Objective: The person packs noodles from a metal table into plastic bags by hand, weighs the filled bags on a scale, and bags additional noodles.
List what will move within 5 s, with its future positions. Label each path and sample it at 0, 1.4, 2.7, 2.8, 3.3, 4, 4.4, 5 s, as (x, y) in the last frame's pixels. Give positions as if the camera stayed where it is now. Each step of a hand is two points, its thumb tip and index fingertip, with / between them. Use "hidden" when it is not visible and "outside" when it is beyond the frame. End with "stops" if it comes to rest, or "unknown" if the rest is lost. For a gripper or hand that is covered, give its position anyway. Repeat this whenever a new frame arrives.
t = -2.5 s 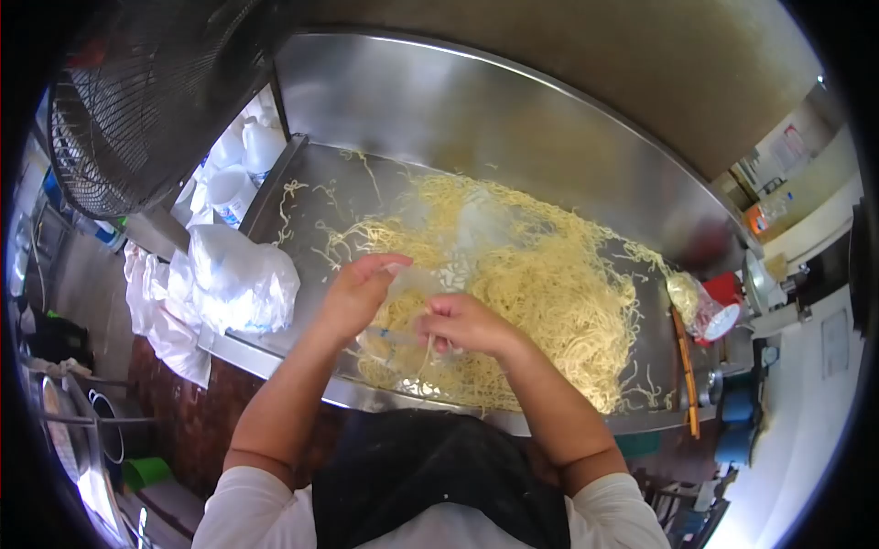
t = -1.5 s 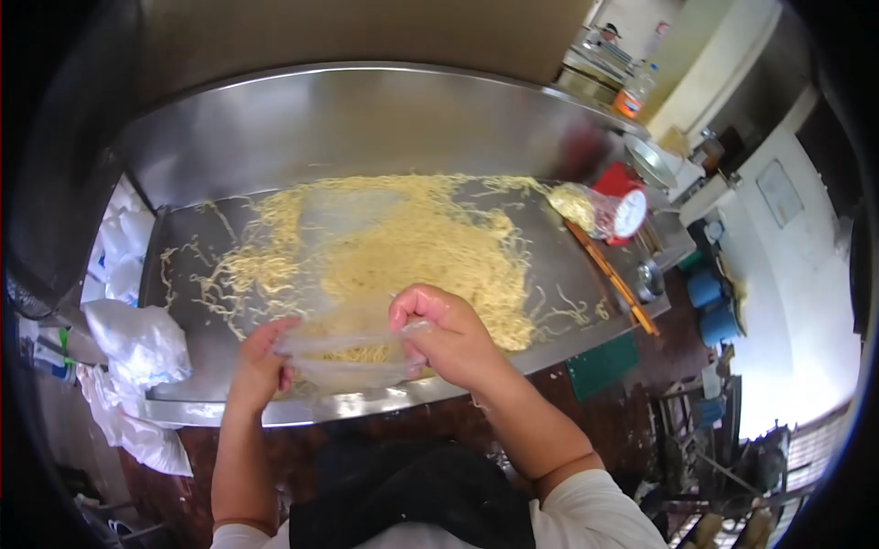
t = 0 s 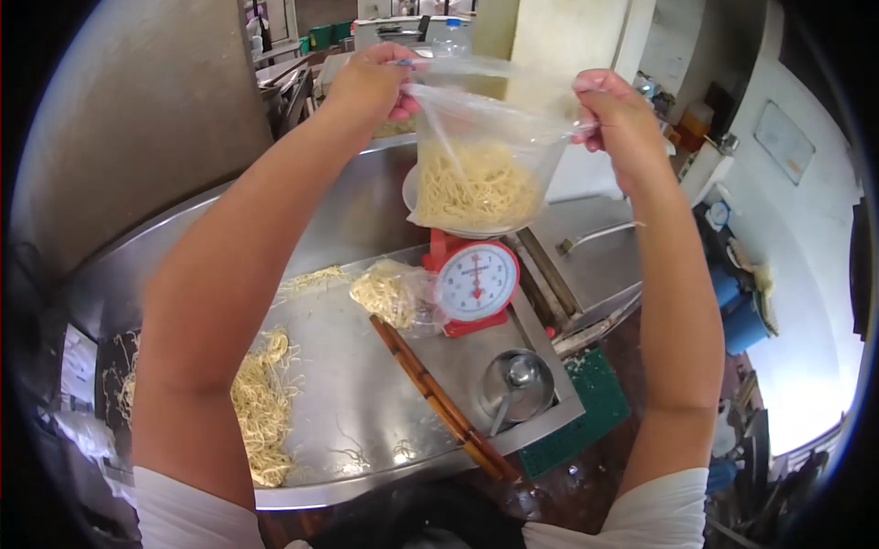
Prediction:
clear plastic bag of noodles: (481, 165) (475, 185) (475, 185) (475, 185) (475, 185) (475, 185) (475, 185) (489, 202)
handful of yellow noodles: hidden hidden (340, 359) (347, 343) (295, 286) (228, 361) (350, 357) (604, 128)
left hand: (410, 69)/(420, 67) (168, 385)/(173, 403) (252, 419)/(258, 429) (245, 421)/(248, 437) (234, 411)/(231, 422) (264, 425)/(269, 393) (322, 333)/(316, 325) (524, 152)/(503, 139)
right hand: (583, 90)/(575, 89) (387, 395)/(389, 381) (301, 300)/(291, 323) (298, 286)/(289, 316) (232, 185)/(219, 258) (176, 338)/(190, 340) (302, 356)/(301, 331) (613, 73)/(594, 82)

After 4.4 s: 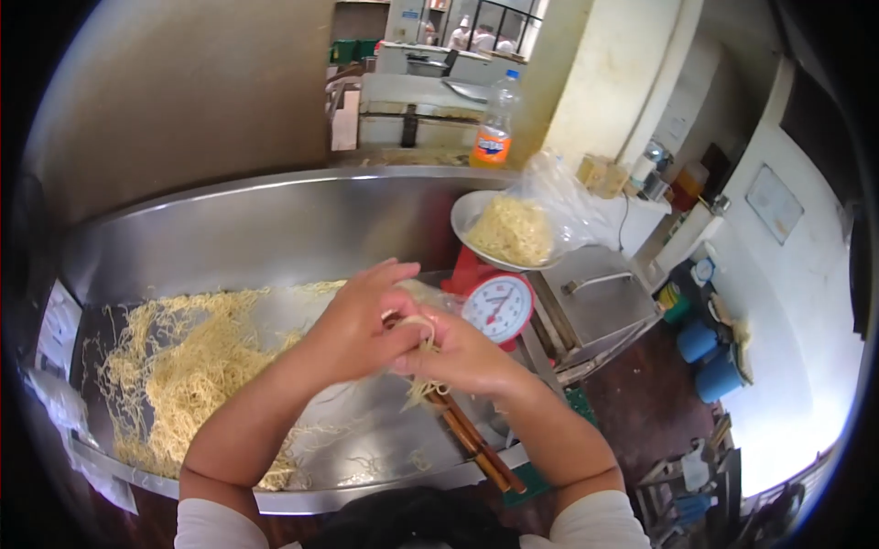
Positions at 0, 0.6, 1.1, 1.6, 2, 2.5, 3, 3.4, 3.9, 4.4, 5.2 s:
clear plastic bag of noodles: (525, 224) (529, 240) (535, 236) (520, 227) (529, 225) (519, 224) (520, 217) (412, 314) (365, 447) (357, 455) (357, 455)
handful of yellow noodles: (423, 357) (642, 196) (553, 191) (516, 201) (516, 201) (516, 201) hidden hidden hidden hidden hidden
handful of yellow noodles: hidden hidden hidden hidden hidden hidden hidden hidden hidden (247, 384) (280, 369)
left hand: (415, 330)/(409, 322) (569, 203)/(551, 189) (541, 203)/(537, 186) (529, 190)/(515, 164) (524, 196)/(505, 179) (503, 214)/(491, 194) (462, 173)/(453, 170) (322, 228)/(337, 228) (251, 432)/(243, 416) (240, 397)/(238, 386) (233, 417)/(230, 432)
right hand: (400, 349)/(392, 327) (660, 161)/(645, 164) (589, 163)/(574, 166) (542, 195)/(535, 186) (550, 172)/(554, 170) (561, 211)/(565, 200) (573, 164)/(559, 160) (531, 226)/(518, 229) (408, 400)/(407, 390) (263, 411)/(252, 370) (262, 366)/(261, 370)

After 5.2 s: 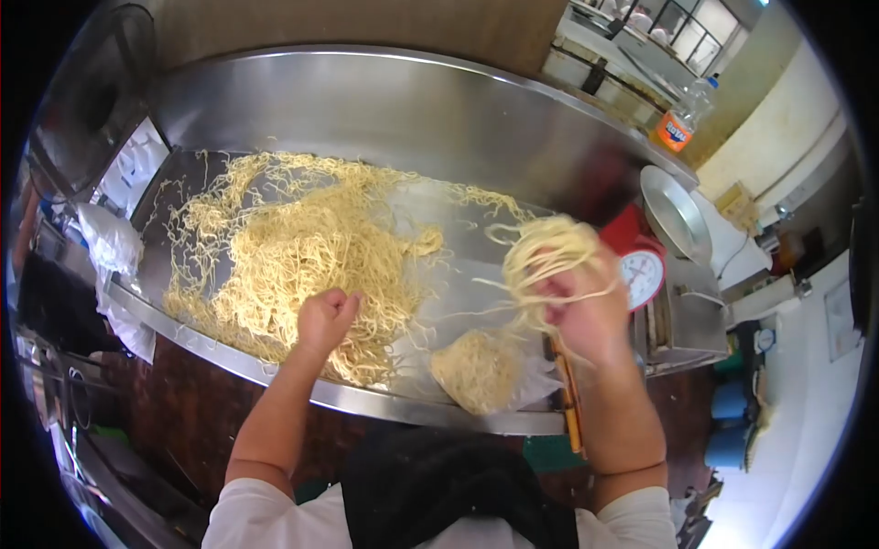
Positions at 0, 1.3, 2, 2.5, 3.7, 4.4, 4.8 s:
clear plastic bag of noodles: (488, 371) (512, 377) (498, 369) (510, 367) (490, 376) stops
handful of yellow noodles: (549, 264) (706, 285) (517, 347) (517, 347) hidden hidden hidden
short noodle strand: hidden hidden hidden hidden hidden (426, 122) (599, 274)
left hand: (356, 297)/(342, 313) (510, 366)/(505, 360) (517, 307)/(517, 312) (512, 305)/(513, 311) (374, 189)/(373, 190) (411, 127)/(406, 128) (586, 256)/(585, 253)
right hand: (543, 254)/(529, 258) (748, 292)/(719, 281) (533, 375)/(521, 359) (581, 371)/(582, 370) (586, 359)/(586, 358) (580, 363)/(581, 361) (594, 305)/(617, 282)

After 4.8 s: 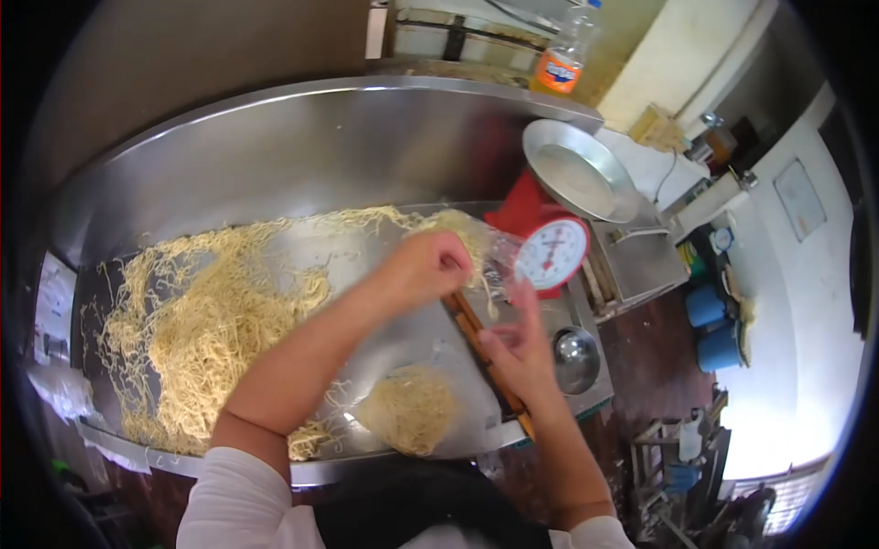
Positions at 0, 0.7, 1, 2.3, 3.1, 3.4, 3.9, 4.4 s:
clear plastic bag of noodles: (419, 408) (419, 408) (419, 408) (419, 408) (444, 417) (432, 395) (421, 392) (406, 393)
short noodle strand: (488, 291) (571, 320) (549, 280) hidden hidden hidden hidden hidden
left hand: (466, 275)/(463, 271) (502, 268)/(496, 269) (475, 255)/(476, 252) (413, 313)/(407, 294) (418, 416)/(425, 413) (387, 367)/(403, 377) (418, 405)/(406, 377) (397, 363)/(403, 360)
right hand: (491, 331)/(516, 290) (577, 320)/(559, 316) (566, 259)/(549, 266) (507, 309)/(502, 290) (461, 404)/(448, 405) (475, 433)/(483, 361) (414, 383)/(416, 378) (404, 374)/(401, 369)

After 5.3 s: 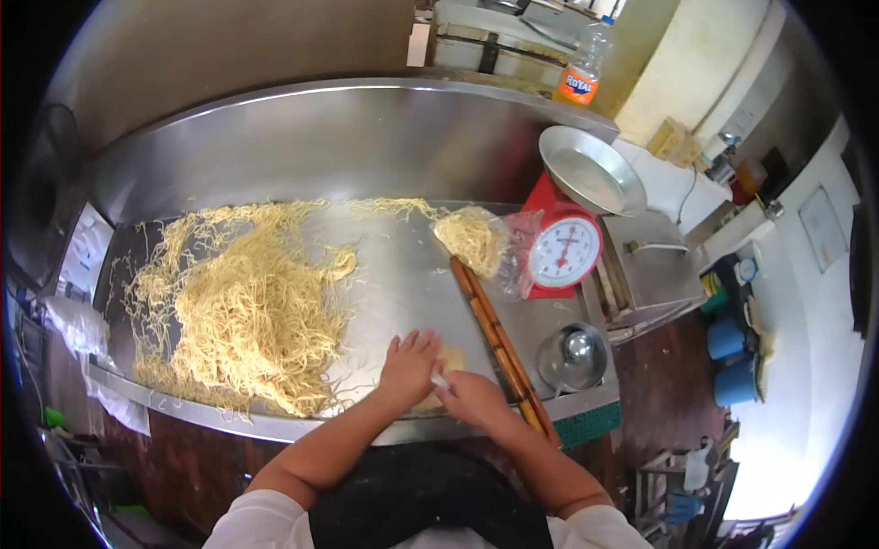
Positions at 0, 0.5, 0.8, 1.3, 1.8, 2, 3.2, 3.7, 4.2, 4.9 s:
clear plastic bag of noodles: (442, 373) (433, 372) (423, 385) (418, 391) (385, 375) (379, 399) (402, 387) (395, 377) (383, 369) (362, 421)
left hand: (439, 372)/(435, 342) (414, 377)/(411, 372) (420, 361)/(427, 348) (414, 371)/(423, 359) (432, 382)/(433, 391) (427, 358)/(431, 355) (394, 372)/(405, 356) (396, 371)/(398, 377) (399, 373)/(398, 384) (399, 384)/(399, 385)
right hand: (439, 394)/(449, 395) (426, 402)/(433, 404) (438, 346)/(431, 353) (428, 369)/(435, 336) (420, 383)/(416, 378) (411, 381)/(417, 380) (404, 364)/(408, 360) (402, 373)/(404, 365) (405, 377)/(401, 366) (401, 408)/(401, 372)

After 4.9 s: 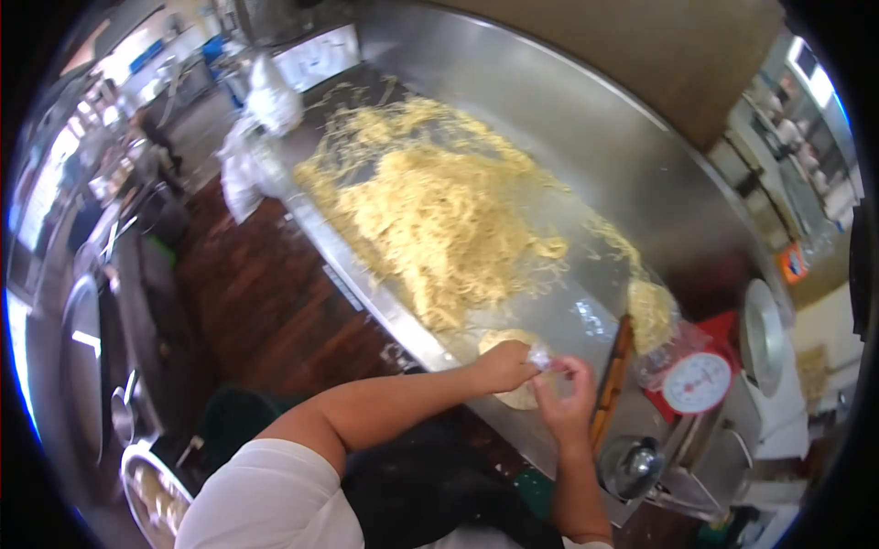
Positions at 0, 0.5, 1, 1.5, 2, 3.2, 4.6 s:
clear plastic bag of noodles: (514, 371) (255, 457) (126, 504) hidden hidden hidden hidden
left hand: (542, 369)/(538, 370) (273, 421)/(285, 434) (113, 474)/(111, 469) (191, 361)/(188, 340) (216, 208)/(218, 199) (237, 76)/(238, 74) (300, 121)/(310, 105)
right hand: (530, 388)/(556, 362) (345, 436)/(332, 383) (278, 444)/(277, 419) (270, 376)/(278, 357) (262, 223)/(272, 215) (314, 179)/(325, 182) (408, 181)/(421, 157)

